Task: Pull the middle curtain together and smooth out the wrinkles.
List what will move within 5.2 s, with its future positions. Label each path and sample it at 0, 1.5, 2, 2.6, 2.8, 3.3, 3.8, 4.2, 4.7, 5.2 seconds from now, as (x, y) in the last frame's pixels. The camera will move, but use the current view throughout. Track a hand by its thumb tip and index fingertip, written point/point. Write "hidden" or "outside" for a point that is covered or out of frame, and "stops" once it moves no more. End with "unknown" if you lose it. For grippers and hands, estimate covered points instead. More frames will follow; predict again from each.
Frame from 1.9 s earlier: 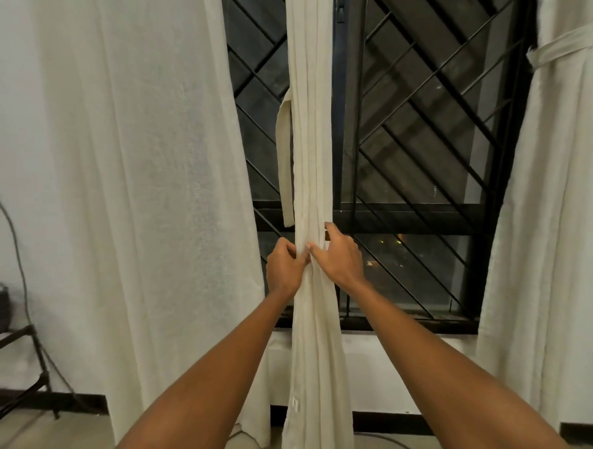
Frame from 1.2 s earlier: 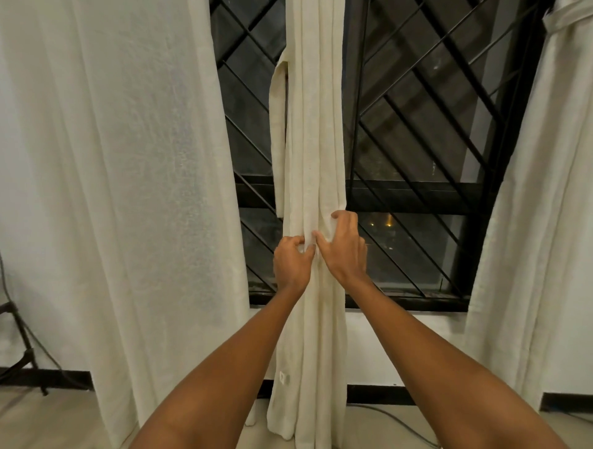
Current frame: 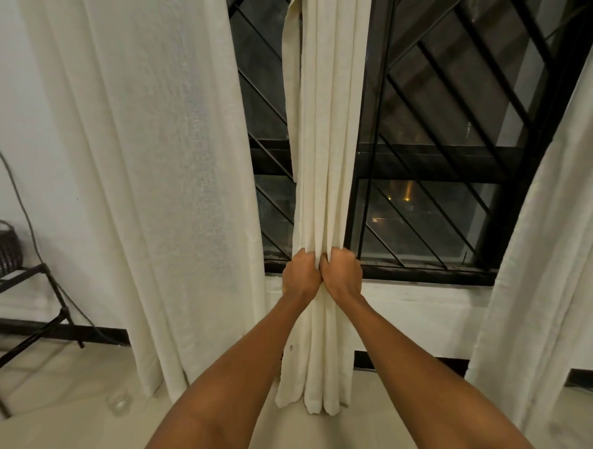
cream pleated curtain: (323, 162) (343, 149) (348, 157) (351, 158) (353, 157) (345, 160) (344, 160) (348, 164) (352, 157) (352, 163)
left hand: (321, 261)/(317, 259) (334, 215)/(341, 215) (329, 258)/(333, 268) (316, 271)/(323, 289) (313, 278)/(320, 307) (318, 227)/(327, 231) (350, 226)/(353, 229) (355, 246)/(342, 236) (357, 223)/(347, 169) (355, 272)/(343, 271)
right hand: (319, 252)/(326, 250) (318, 210)/(338, 197) (343, 209)/(347, 217) (379, 229)/(383, 217) (393, 230)/(397, 217) (365, 238)/(369, 224) (335, 245)/(346, 229) (335, 293)/(353, 275) (338, 376)/(350, 366) (330, 353)/(352, 346)

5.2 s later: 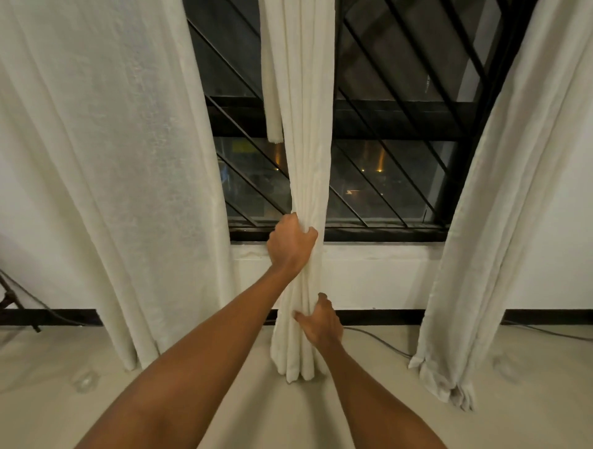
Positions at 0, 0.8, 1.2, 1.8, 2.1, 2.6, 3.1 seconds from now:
cream pleated curtain: (307, 116) (298, 200) (295, 199) (297, 203) (295, 199) (289, 125) (273, 50)
left hand: (312, 229)/(301, 229) (306, 298)/(295, 301) (297, 331)/(287, 312) unknown
right hand: (293, 311)/(315, 303) (297, 336)/(302, 337) (295, 387)/(299, 382) (282, 329)/(298, 314) (285, 348)/(294, 336) (288, 333)/(288, 323) outside

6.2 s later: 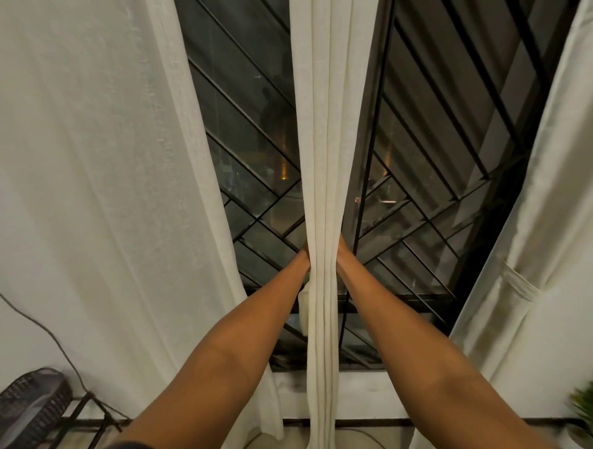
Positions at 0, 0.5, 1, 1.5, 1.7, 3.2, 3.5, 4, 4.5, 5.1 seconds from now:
cream pleated curtain: hidden hidden (327, 250) (321, 239) (314, 238) (319, 267) (325, 268) (325, 263) (326, 257) (331, 256)
cream fabric tieback strap: (303, 310) (303, 310) (303, 310) (303, 310) (303, 310) (303, 310) (303, 310) (303, 310) (303, 310) (302, 331)

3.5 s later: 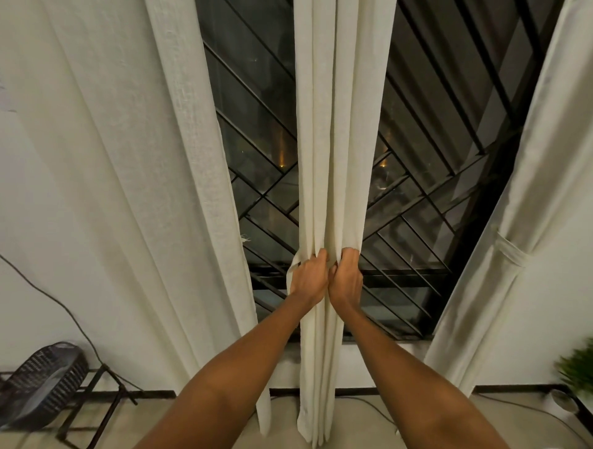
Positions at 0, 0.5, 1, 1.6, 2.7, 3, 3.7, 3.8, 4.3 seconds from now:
cream pleated curtain: (330, 236) (330, 230) (330, 227) (334, 227) (325, 214) (321, 207) (321, 209) (319, 208) (316, 211)
cream fabric tieback strap: (290, 276) (290, 276) (290, 276) (313, 282) (306, 281) (300, 282) (326, 271) (326, 273) (312, 282)
left hand: (328, 262)/(324, 260) (340, 248)/(319, 231) (351, 246)/(319, 236) (315, 238)/(323, 241) (313, 259)/(306, 250) (307, 251)/(297, 257) (342, 253)/(321, 250) (329, 253)/(317, 249) (317, 257)/(309, 252)
right hand: (334, 259)/(340, 258) (323, 274)/(339, 265) (315, 276)/(331, 270) (329, 265)/(336, 260) (327, 270)/(335, 256) (319, 275)/(334, 253) (319, 277)/(318, 270) (320, 283)/(320, 268) (306, 286)/(318, 282)

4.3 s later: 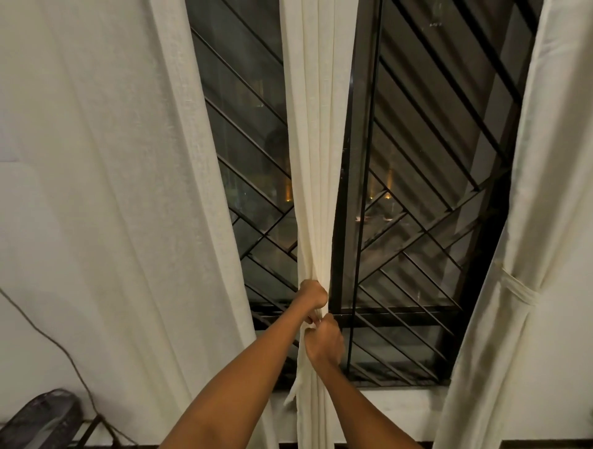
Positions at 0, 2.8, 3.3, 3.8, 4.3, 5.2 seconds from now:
cream pleated curtain: (315, 250) (326, 233) (323, 247) (324, 244) (323, 239) (314, 243)
cream fabric tieback strap: (309, 326) (324, 335) (321, 334) (321, 333) (320, 326) (320, 324)
left hand: (317, 297)/(309, 292) (296, 276)/(290, 277) (284, 282)/(284, 285) (304, 282)/(313, 288) (298, 277)/(307, 282) (314, 300)/(316, 302)
right hand: (307, 328)/(319, 324) (323, 272)/(317, 267) (336, 308)/(323, 300) (324, 306)/(324, 304) (328, 306)/(323, 290) (321, 303)/(322, 291)

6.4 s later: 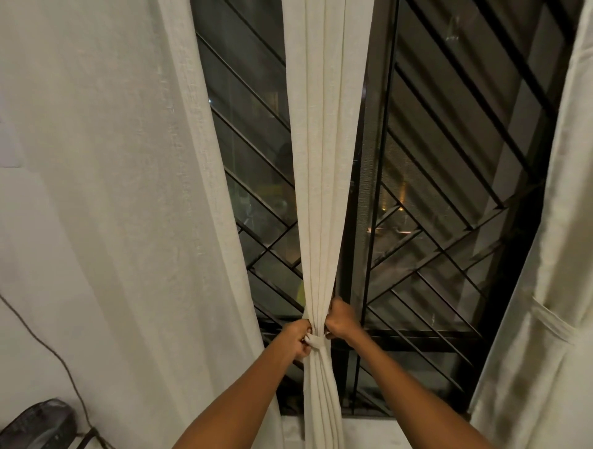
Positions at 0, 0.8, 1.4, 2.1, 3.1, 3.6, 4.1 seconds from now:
cream pleated curtain: (321, 255) (312, 257) (312, 255) (324, 254) (342, 245) (335, 250) (340, 249)
cream fabric tieback strap: (315, 341) (309, 339) (309, 338) (328, 334) (345, 327) (345, 337) (343, 344)
left hand: (311, 331)/(316, 331) (302, 315)/(315, 313) (301, 310)/(308, 316) (312, 288)/(320, 298) (339, 283)/(340, 283) (339, 296)/(337, 288) (337, 316)/(336, 322)
right hand: (316, 313)/(323, 309) (305, 318)/(314, 311) (319, 315)/(321, 317) (339, 329)/(343, 323) (343, 279)/(339, 282) (338, 286)/(335, 290) (324, 297)/(329, 300)

